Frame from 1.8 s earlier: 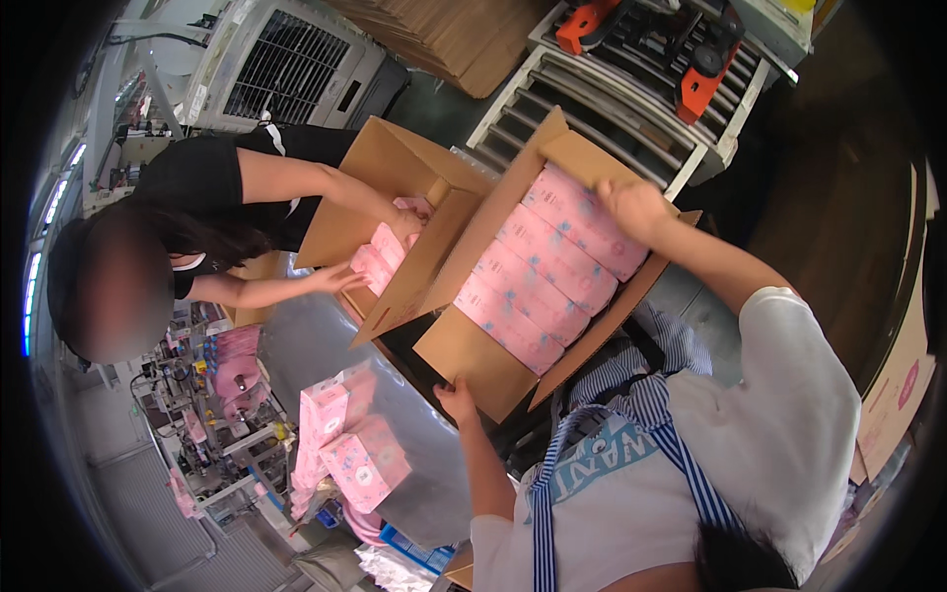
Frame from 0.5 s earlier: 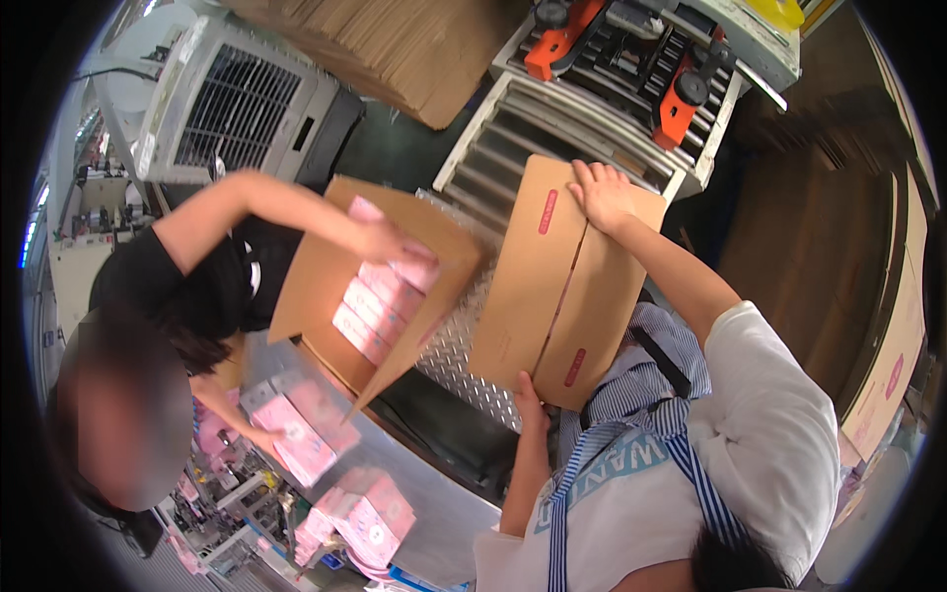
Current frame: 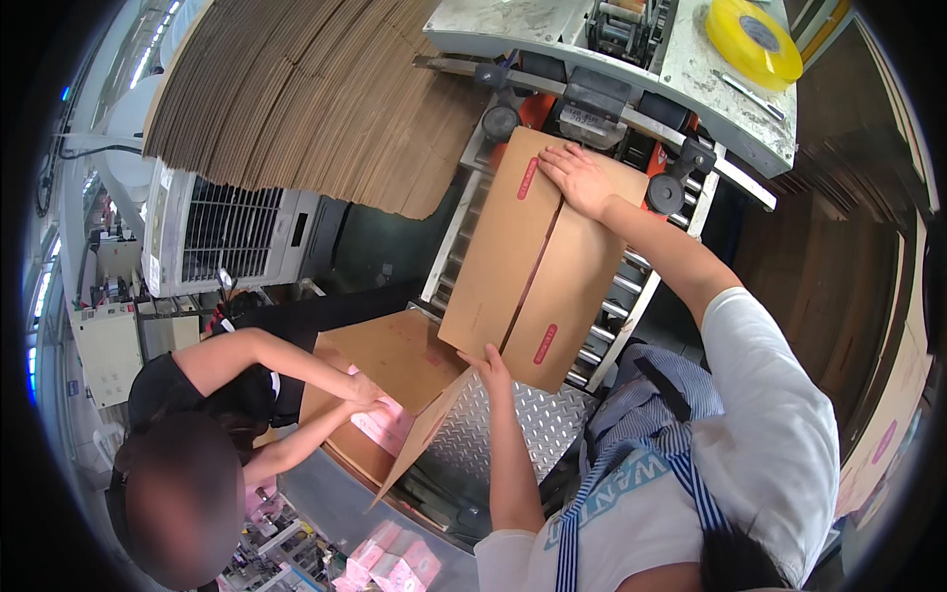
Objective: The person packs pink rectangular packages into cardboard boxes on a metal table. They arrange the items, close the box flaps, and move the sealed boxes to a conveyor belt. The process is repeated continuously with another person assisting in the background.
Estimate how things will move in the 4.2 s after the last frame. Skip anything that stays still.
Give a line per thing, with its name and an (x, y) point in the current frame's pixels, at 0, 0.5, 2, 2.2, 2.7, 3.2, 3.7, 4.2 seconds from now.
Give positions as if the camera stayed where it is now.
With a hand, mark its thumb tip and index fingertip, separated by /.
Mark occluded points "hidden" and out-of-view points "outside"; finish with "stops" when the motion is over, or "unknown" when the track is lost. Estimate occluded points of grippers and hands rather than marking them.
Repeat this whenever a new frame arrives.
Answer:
brown cardboard box: (543, 259) (564, 200) hidden hidden hidden hidden hidden hidden
brown cardboard box: hidden hidden (877, 492) hidden outside outside outside (467, 548)
left hand: (491, 345)/(460, 352) (531, 294)/(506, 283) (611, 448)/(610, 438) (639, 467)/(635, 446) (489, 553)/(478, 560) (436, 535)/(429, 532) (401, 557)/(396, 555) (481, 515)/(478, 498)
right hand: (561, 179)/(546, 159) (576, 306)/(558, 278) (834, 519)/(844, 515) unknown

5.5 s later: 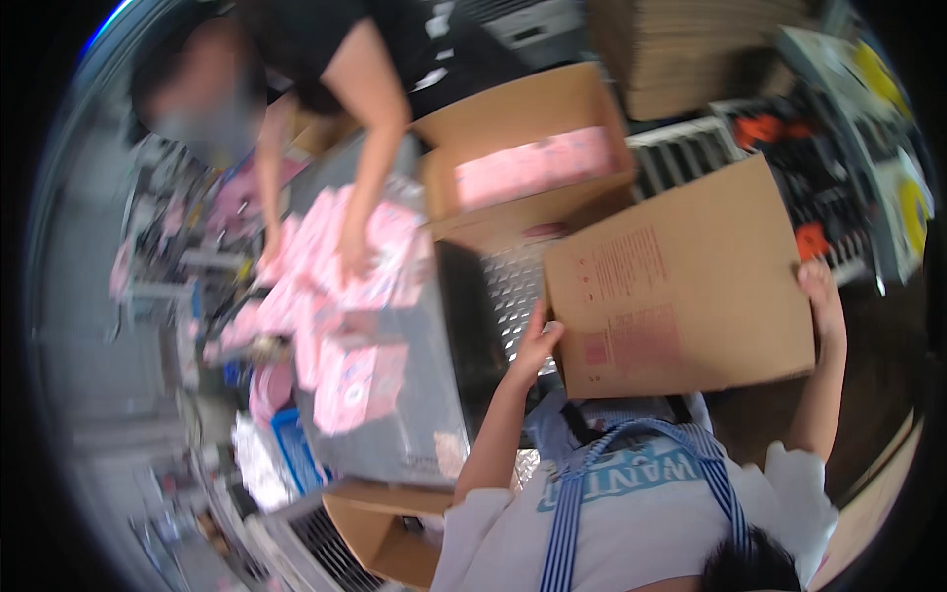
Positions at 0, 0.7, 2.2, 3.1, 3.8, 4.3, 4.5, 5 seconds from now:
brown cardboard box: (681, 289) (646, 309) (537, 315) stops
pair of pink packages: hidden (329, 372) (392, 370) (535, 320) (506, 325) stops
small clear plastic label bag: hidden hidden hidden hidden (464, 499) (395, 521) (382, 439) (434, 358)
left hand: (548, 319)/(543, 301) (522, 348)/(507, 325) (387, 387)/(396, 360) (386, 488)/(380, 488) (477, 489)/(479, 494) (401, 523)/(398, 527) (385, 448)/(380, 450) (433, 370)/(438, 373)
right hand: (791, 269)/(787, 286) (761, 270)/(758, 258) (445, 328)/(458, 323) (574, 306)/(572, 296) (551, 316)/(551, 310) (502, 322)/(499, 319) (436, 381)/(430, 369) (509, 309)/(510, 309)

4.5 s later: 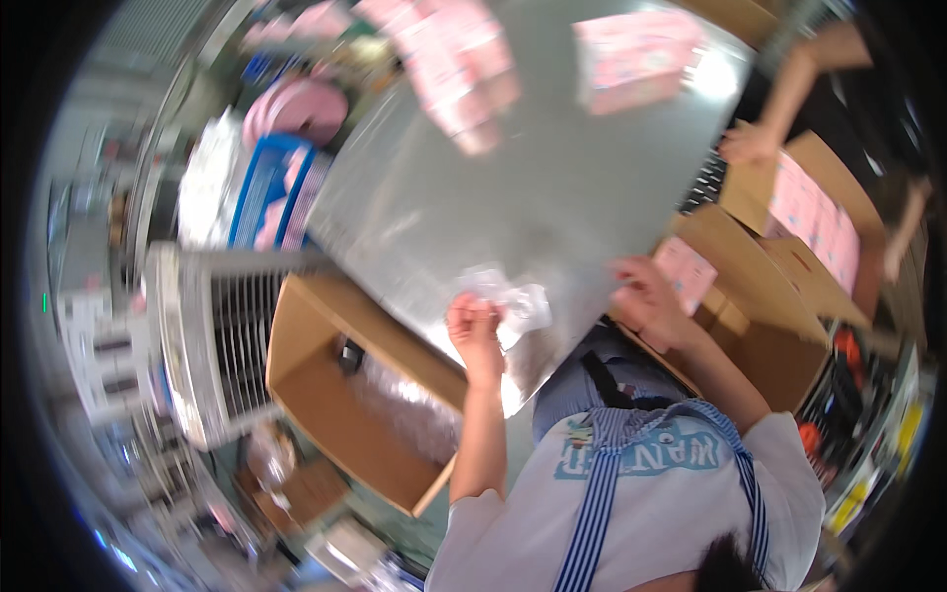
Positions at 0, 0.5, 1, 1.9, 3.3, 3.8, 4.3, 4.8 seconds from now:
small clear plastic label bag: (488, 292) (627, 263) hidden hidden hidden hidden hidden hidden
bunch of three pink packages: hidden hidden hidden hidden (544, 146) (771, 252) (776, 341) (732, 324)
left hand: (483, 306)/(474, 302) (619, 273)/(617, 279) (403, 419)/(398, 419) (503, 144)/(451, 113) (460, 185)/(480, 189) (567, 250)/(585, 234) (698, 330)/(699, 311) (692, 279)/(693, 268)
right hand: (626, 291)/(623, 272) (670, 272)/(666, 271) (641, 318)/(642, 312) (683, 289)/(691, 276) (628, 111)/(624, 126) (740, 354)/(756, 295) (740, 376)/(763, 362) (702, 301)/(710, 293)

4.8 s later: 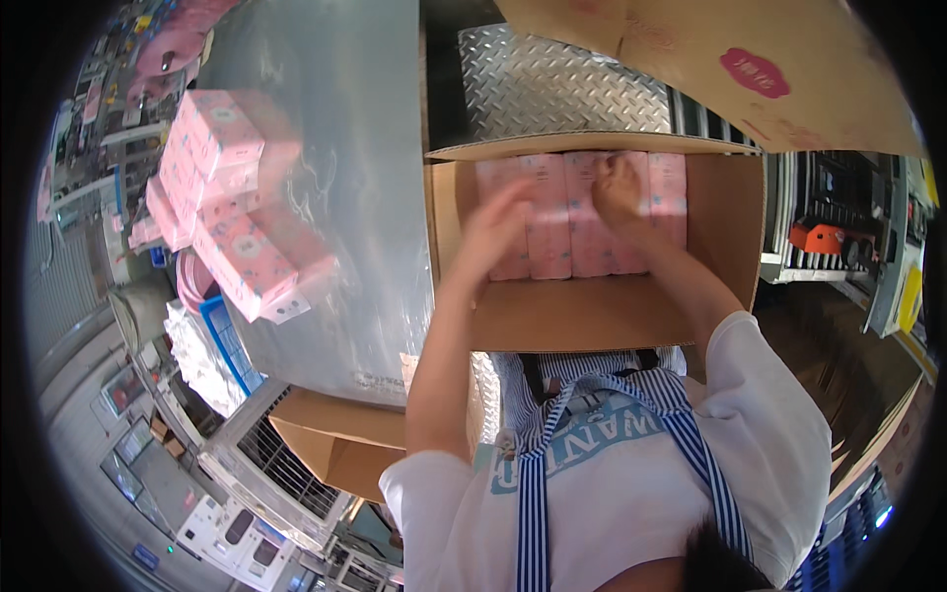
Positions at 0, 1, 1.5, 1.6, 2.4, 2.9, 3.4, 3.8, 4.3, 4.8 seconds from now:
row of five pink packages: hidden (216, 219) (224, 223) (226, 218) (293, 338) (306, 373) (299, 339) (322, 327) (312, 321) (315, 358)
left hand: (514, 214)/(515, 195) (336, 299)/(318, 285) (276, 267)/(242, 264) (238, 252)/(206, 258) (337, 388)/(306, 389) (251, 278)/(257, 287) (324, 351)/(327, 351) (304, 402)/(320, 383) (294, 370)/(313, 351) (289, 386)/(294, 360)
right hand: (587, 188)/(591, 172) (545, 272)/(551, 268) (318, 189)/(306, 185) (257, 161)/(239, 157) (322, 317)/(315, 282) (243, 198)/(242, 191) (322, 219)/(321, 190) (272, 237)/(295, 235) (342, 178)/(355, 172) (366, 212)/(368, 203)

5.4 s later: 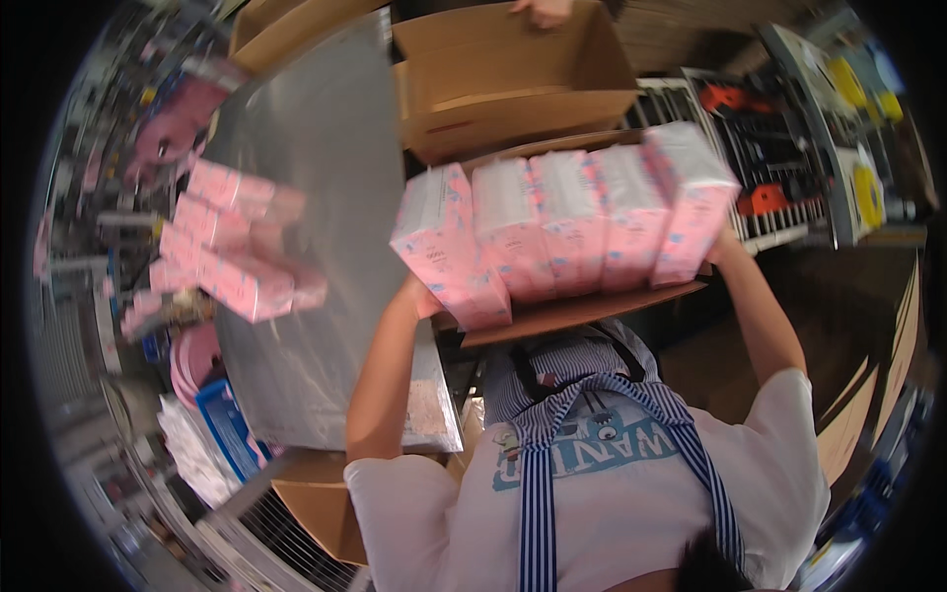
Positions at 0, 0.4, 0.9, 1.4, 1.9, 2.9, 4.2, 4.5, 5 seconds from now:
brown cardboard box: (570, 259) (570, 259) (570, 259) (570, 259) (613, 219) (636, 212) (726, 139) (738, 138) (754, 134)
row of five pink packages: (565, 225) (590, 217) (579, 221) (594, 222) (673, 184) (673, 184) hidden hidden hidden
left hand: (441, 252)/(462, 254) (468, 237)/(423, 209) (472, 271)/(456, 258) (463, 295)/(457, 289) (449, 285)/(441, 270) (569, 243)/(525, 211) (662, 133)/(641, 128) (691, 127)/(671, 117) (638, 235)/(630, 223)
right hand: (688, 191)/(668, 192) (637, 210)/(634, 169) (619, 181)/(633, 161) (639, 251)/(624, 226) (710, 209)/(709, 204) (669, 151)/(675, 125) (746, 135)/(753, 122) (716, 175)/(730, 153) (748, 167)/(761, 147)

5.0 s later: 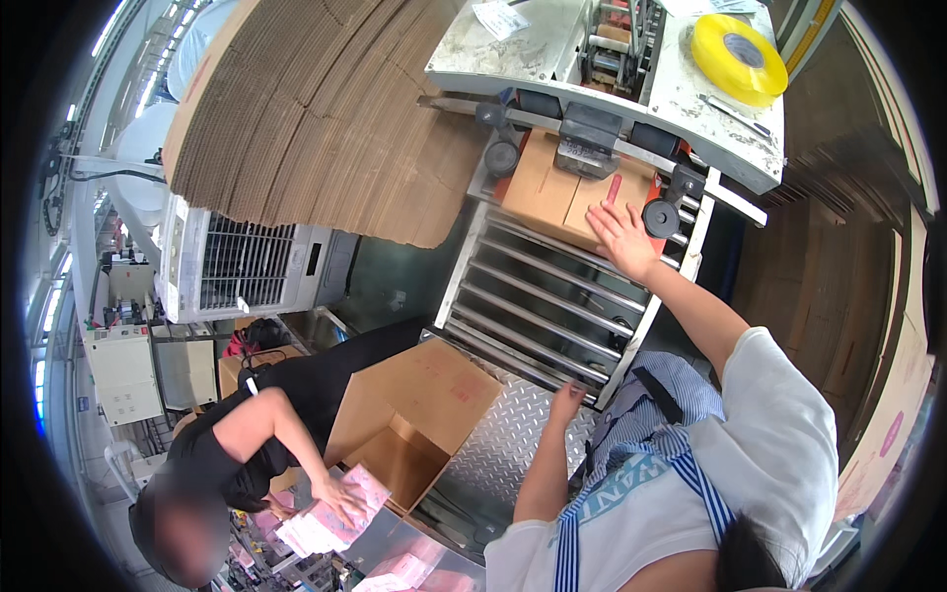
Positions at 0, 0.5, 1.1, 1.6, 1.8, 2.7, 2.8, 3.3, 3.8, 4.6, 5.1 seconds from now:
brown cardboard box: (577, 192) (605, 156) hidden hidden hidden hidden hidden hidden hidden hidden hidden
brown cardboard box: hidden (890, 410) (884, 425) (877, 394) (844, 420) (533, 551) (512, 558) (488, 528) (524, 485) (521, 501) (511, 472)
left hand: (583, 391)/(572, 380) (552, 461)/(550, 456) (552, 473)/(553, 470) (653, 449)/(650, 436) (713, 460)/(711, 448) (482, 561)/(473, 559) (463, 556)/(452, 551) (428, 532)/(422, 526) (485, 525)/(477, 523) (538, 510)/(529, 503) (459, 532)/(443, 527)
right hand: (605, 247)/(593, 214) (610, 347)/(609, 343) (847, 411)/(855, 403) (813, 472)/(835, 454) (780, 536)/(793, 525) (547, 534)/(525, 534) (540, 533)/(513, 536) (602, 518)/(598, 518) (614, 454)/(618, 434) (501, 475)/(496, 466) (586, 383)/(594, 379)

